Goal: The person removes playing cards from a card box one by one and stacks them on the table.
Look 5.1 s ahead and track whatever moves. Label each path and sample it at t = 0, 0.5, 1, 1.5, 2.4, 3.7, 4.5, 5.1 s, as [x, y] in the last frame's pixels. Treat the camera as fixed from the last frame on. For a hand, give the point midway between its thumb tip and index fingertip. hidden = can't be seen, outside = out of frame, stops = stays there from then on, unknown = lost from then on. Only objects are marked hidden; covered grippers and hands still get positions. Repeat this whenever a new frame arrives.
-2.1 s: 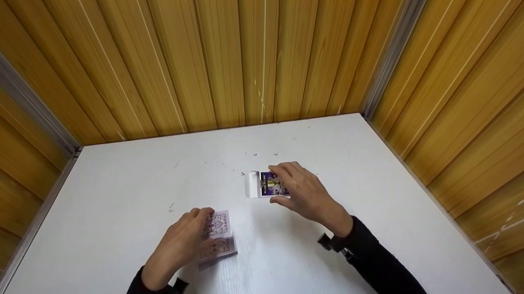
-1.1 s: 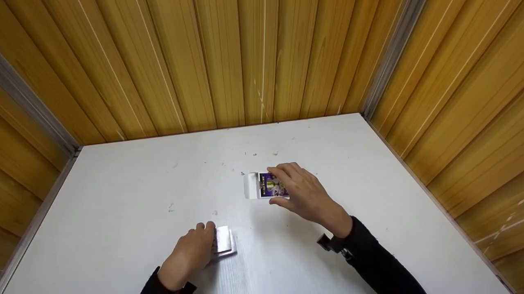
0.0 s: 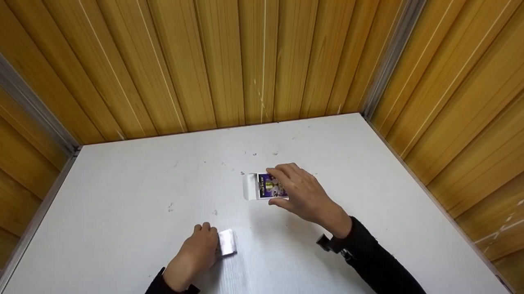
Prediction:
purple and white card box: [271, 185] [271, 186] [271, 185] [262, 197] [251, 212] [261, 201] [261, 202] [271, 186]
red patterned playing card: hidden hidden hidden hidden hidden [234, 206] [234, 208] [217, 211]
left hand: [218, 248] [218, 248] [218, 227] [240, 220] [236, 216] [230, 208] [238, 212] [219, 216]
right hand: [273, 190] [272, 190] [273, 190] [264, 201] [251, 217] [261, 206] [261, 206] [273, 191]

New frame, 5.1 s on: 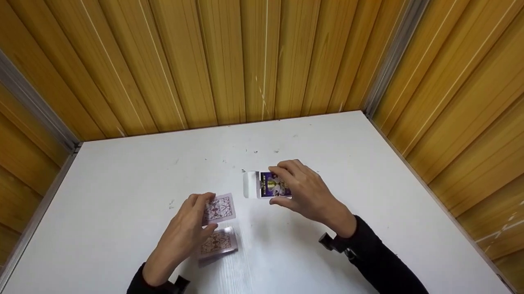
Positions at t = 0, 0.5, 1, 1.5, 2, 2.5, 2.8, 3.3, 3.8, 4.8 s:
purple and white card box: [273, 184] [274, 183] [273, 184] [272, 185] [272, 186] [271, 187] [271, 187] [269, 189] [256, 205] [250, 213]
red patterned playing card: [218, 209] [216, 237] [219, 243] [222, 242] [226, 240] [226, 241] [225, 241] [222, 244] stops
left hand: [220, 214] [221, 242] [215, 248] [218, 248] [228, 248] [224, 247] [226, 248] [230, 220] [237, 214] [237, 216]
right hand: [274, 189] [274, 188] [274, 189] [273, 190] [273, 191] [272, 191] [273, 192] [270, 194] [257, 209] [251, 218]

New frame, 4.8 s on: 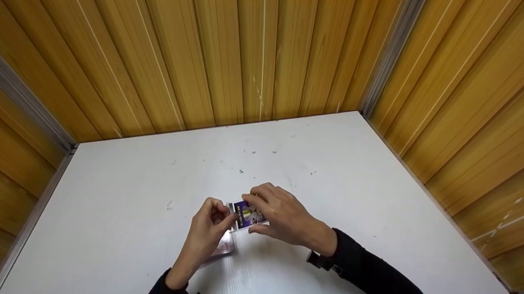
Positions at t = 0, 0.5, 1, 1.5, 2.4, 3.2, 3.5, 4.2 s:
purple and white card box: [249, 213] [252, 209] [262, 198] [260, 201] [276, 179] stops
red patterned playing card: hidden [233, 214] [233, 205] [232, 208] [216, 217] [220, 236] [222, 240] [222, 242]
left hand: [235, 216] [234, 211] [228, 206] [235, 213] [220, 221] [221, 241] [222, 245] [220, 250]
right hand: [250, 218] [254, 213] [261, 202] [260, 205] [277, 184] unknown

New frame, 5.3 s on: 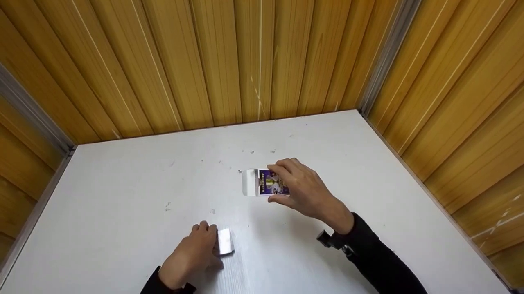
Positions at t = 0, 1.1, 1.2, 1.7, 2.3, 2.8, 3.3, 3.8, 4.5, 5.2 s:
purple and white card box: [271, 181] [252, 207] [251, 207] [247, 213] [247, 215] [253, 207] [257, 202] [254, 206] [264, 192] [274, 180]
red patterned playing card: hidden hidden hidden hidden [230, 219] [232, 214] [231, 209] [230, 213] [224, 208] [217, 230]
left hand: [222, 250] [232, 215] [232, 216] [234, 219] [233, 220] [233, 215] [230, 210] [236, 220] [227, 212] [222, 238]
right hand: [272, 187] [253, 211] [253, 212] [248, 218] [249, 220] [254, 212] [257, 206] [256, 210] [265, 196] [274, 185]

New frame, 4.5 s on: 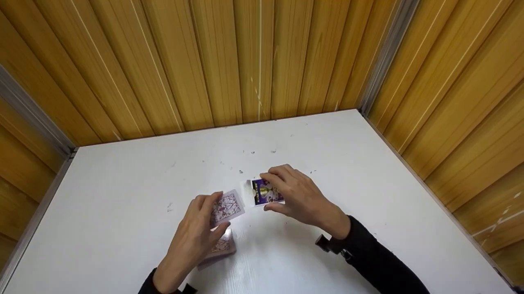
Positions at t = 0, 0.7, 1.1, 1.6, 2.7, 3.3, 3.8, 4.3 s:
purple and white card box: [266, 191] [276, 179] [276, 179] [274, 180] [275, 182] [276, 187] [276, 194] [272, 201]
red patterned playing card: [226, 207] [219, 230] [218, 238] [220, 240] stops
left hand: [229, 212] [224, 237] [222, 243] [219, 244] [222, 246] [221, 246] [223, 248] [221, 237]
right hand: [266, 195] [276, 185] [276, 184] [275, 185] [275, 187] [279, 194] [281, 200] [279, 208]

